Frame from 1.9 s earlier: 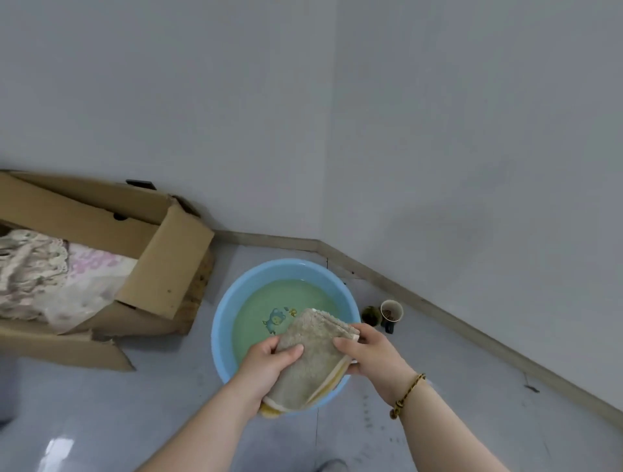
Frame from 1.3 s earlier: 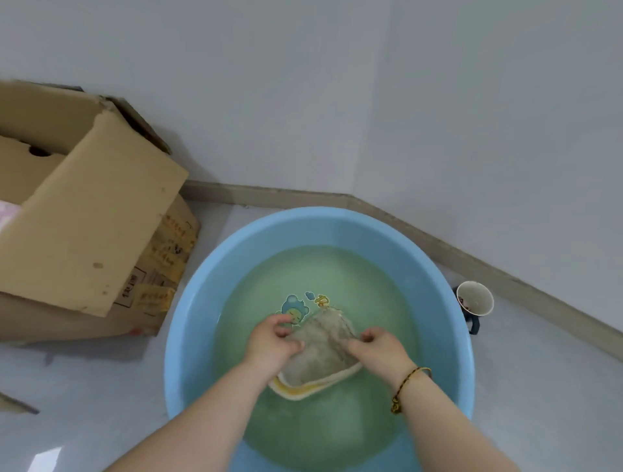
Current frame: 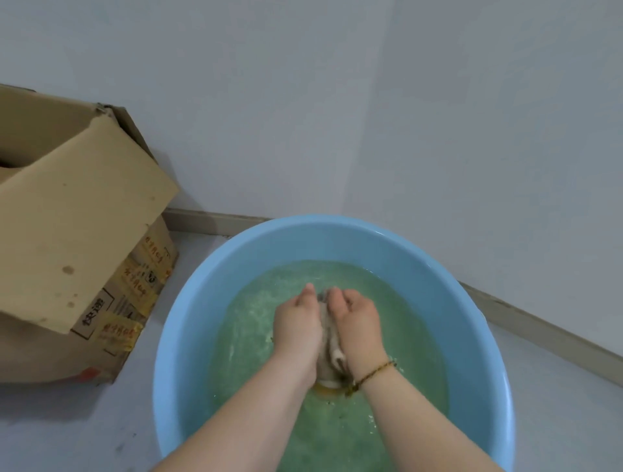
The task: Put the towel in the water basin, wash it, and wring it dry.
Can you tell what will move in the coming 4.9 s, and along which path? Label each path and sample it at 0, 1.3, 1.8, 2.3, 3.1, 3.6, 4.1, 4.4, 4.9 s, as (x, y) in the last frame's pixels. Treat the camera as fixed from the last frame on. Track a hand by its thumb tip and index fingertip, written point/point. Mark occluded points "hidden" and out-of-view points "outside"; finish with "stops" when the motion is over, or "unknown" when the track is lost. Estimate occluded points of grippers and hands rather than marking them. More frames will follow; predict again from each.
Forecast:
gray and yellow towel: (328, 343) (314, 326) (312, 293) (335, 302) (324, 343) (355, 310) (351, 321) (353, 306) (359, 303)
left hand: (304, 283)/(321, 306) (298, 297)/(304, 296) (292, 259)/(302, 260) (295, 243)/(317, 272) (325, 271)/(327, 293) (365, 279)/(377, 306) (385, 346)/(373, 337) (344, 300)/(342, 282) (361, 292)/(359, 270)
right hand: (328, 288)/(324, 312) (339, 308)/(333, 298) (287, 318)/(347, 245) (338, 330)/(345, 316) (307, 381)/(325, 377) (380, 275)/(367, 272) (367, 268)/(353, 274) (365, 293)/(354, 286) (359, 304)/(363, 288)

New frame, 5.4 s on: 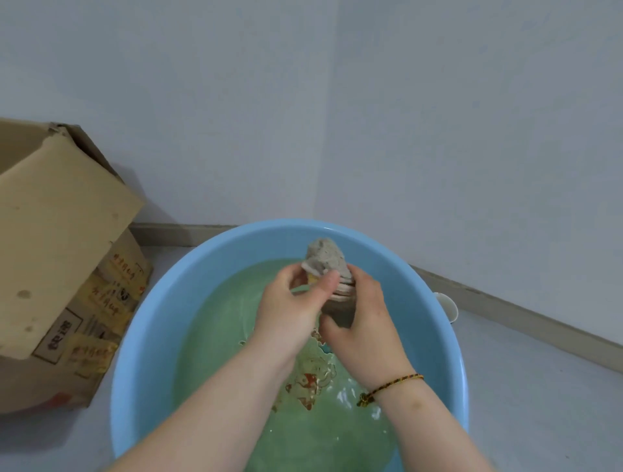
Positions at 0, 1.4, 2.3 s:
gray and yellow towel: (330, 275) (389, 295) (445, 368)
left hand: (339, 271)/(327, 263) (346, 282)/(347, 276) (443, 356)/(417, 320)
right hand: (317, 308)/(337, 256) (438, 275)/(427, 273) (442, 345)/(438, 328)

